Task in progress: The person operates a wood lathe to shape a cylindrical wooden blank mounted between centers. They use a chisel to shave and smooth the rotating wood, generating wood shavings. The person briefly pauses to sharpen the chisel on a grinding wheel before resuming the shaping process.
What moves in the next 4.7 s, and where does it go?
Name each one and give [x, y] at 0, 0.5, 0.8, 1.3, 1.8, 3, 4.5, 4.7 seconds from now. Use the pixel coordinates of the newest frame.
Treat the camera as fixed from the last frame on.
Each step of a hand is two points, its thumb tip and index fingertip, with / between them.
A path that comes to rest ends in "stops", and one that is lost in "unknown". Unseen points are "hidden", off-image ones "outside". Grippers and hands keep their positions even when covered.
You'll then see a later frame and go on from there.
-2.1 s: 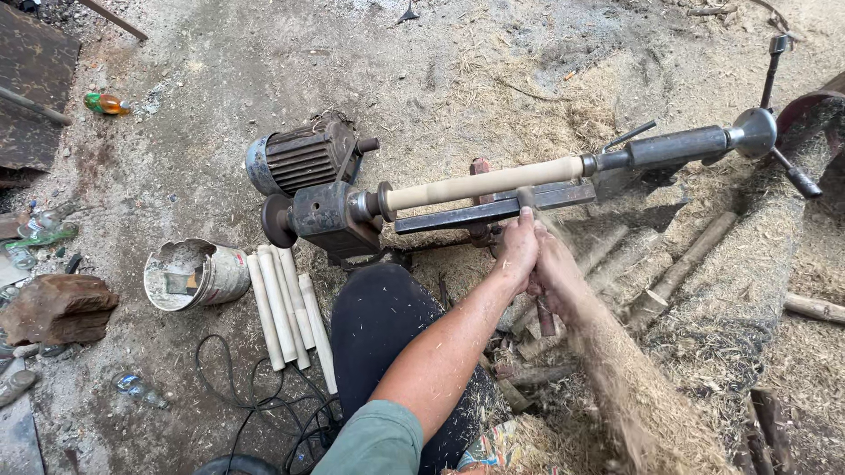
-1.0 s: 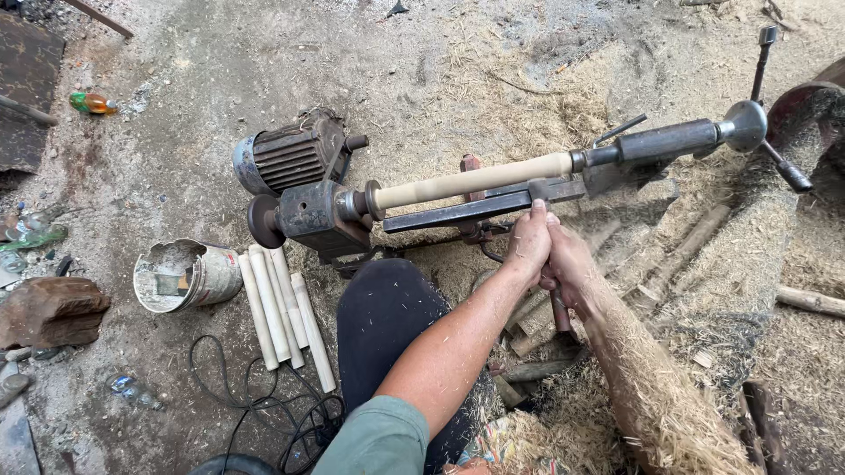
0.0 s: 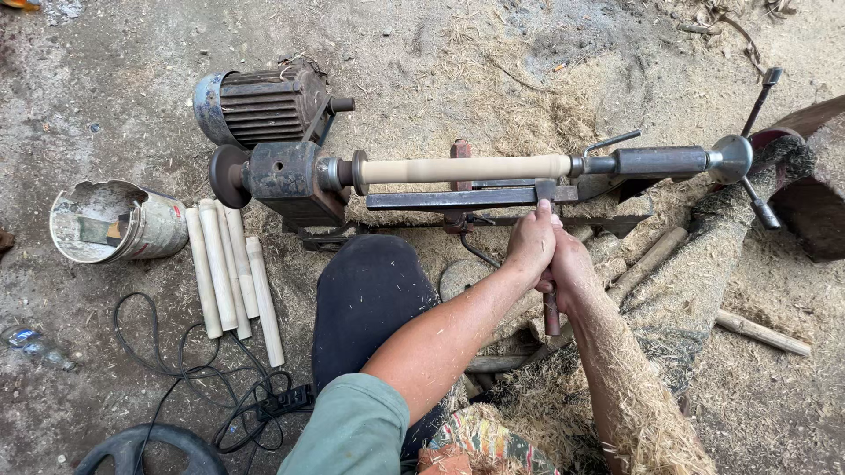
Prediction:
flat chisel with reddish-brown handle: [549, 257] [548, 255] [550, 254] [545, 253] [538, 250] [516, 251] [441, 256] [431, 257]
left hand: [541, 204]/[555, 226] [540, 200]/[555, 225] [540, 201]/[555, 224] [534, 199]/[550, 223] [534, 205]/[542, 225] [508, 201]/[521, 226] [431, 205]/[449, 232] [420, 204]/[441, 230]
right hand: [557, 220]/[538, 241] [555, 220]/[540, 241] [556, 220]/[541, 240] [549, 217]/[536, 238] [539, 217]/[527, 237] [521, 222]/[504, 241] [442, 223]/[427, 243] [429, 223]/[418, 245]

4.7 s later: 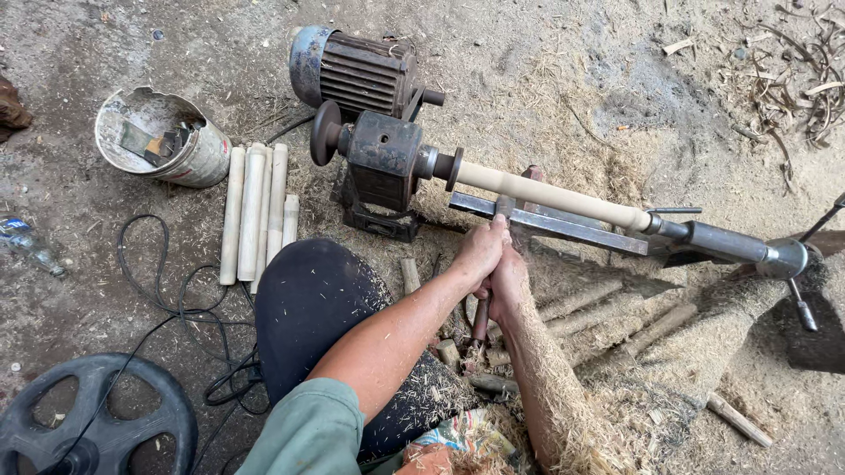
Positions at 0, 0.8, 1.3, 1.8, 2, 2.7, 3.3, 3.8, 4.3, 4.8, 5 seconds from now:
flat chisel with reddish-brown handle: [492, 268] [460, 260] [453, 256] [454, 259] [457, 258] [472, 261] [495, 268] [514, 275] [532, 281] [550, 286] [558, 288]
left hand: [497, 216]/[506, 246] [464, 213]/[473, 233] [460, 206]/[469, 226] [460, 207]/[466, 227] [468, 209]/[474, 230] [484, 211]/[490, 237] [501, 218]/[506, 243] [525, 225]/[528, 253] [540, 228]/[549, 253] [558, 233]/[564, 260] [564, 236]/[569, 265]
right hand: [503, 236]/[486, 254] [468, 230]/[453, 246] [467, 222]/[446, 239] [470, 228]/[450, 241] [469, 232]/[452, 241] [482, 244]/[466, 247] [511, 241]/[489, 252] [530, 248]/[510, 257] [549, 254]/[527, 263] [565, 259]/[539, 270] [576, 260]/[554, 271]

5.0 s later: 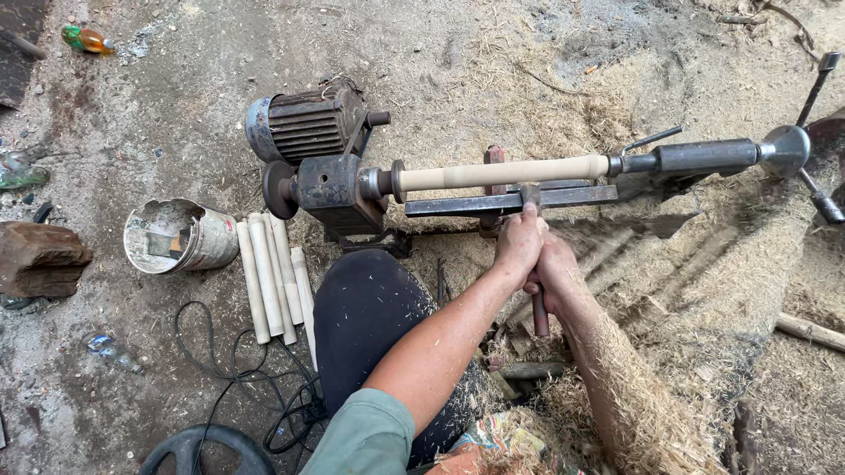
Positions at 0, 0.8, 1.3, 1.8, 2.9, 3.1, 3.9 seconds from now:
flat chisel with reddish-brown handle: [536, 260] [555, 253] [532, 254] [506, 256] [468, 256] [464, 256] [437, 260]
left hand: [527, 206]/[544, 234] [544, 204]/[561, 232] [521, 202]/[538, 231] [499, 210]/[515, 233] [457, 210]/[476, 236] [455, 208]/[473, 233] [428, 212]/[446, 233]
right hand: [544, 228]/[526, 245] [555, 228]/[542, 242] [532, 224]/[519, 241] [506, 229]/[496, 245] [463, 228]/[453, 246] [459, 230]/[448, 246] [434, 230]/[420, 249]

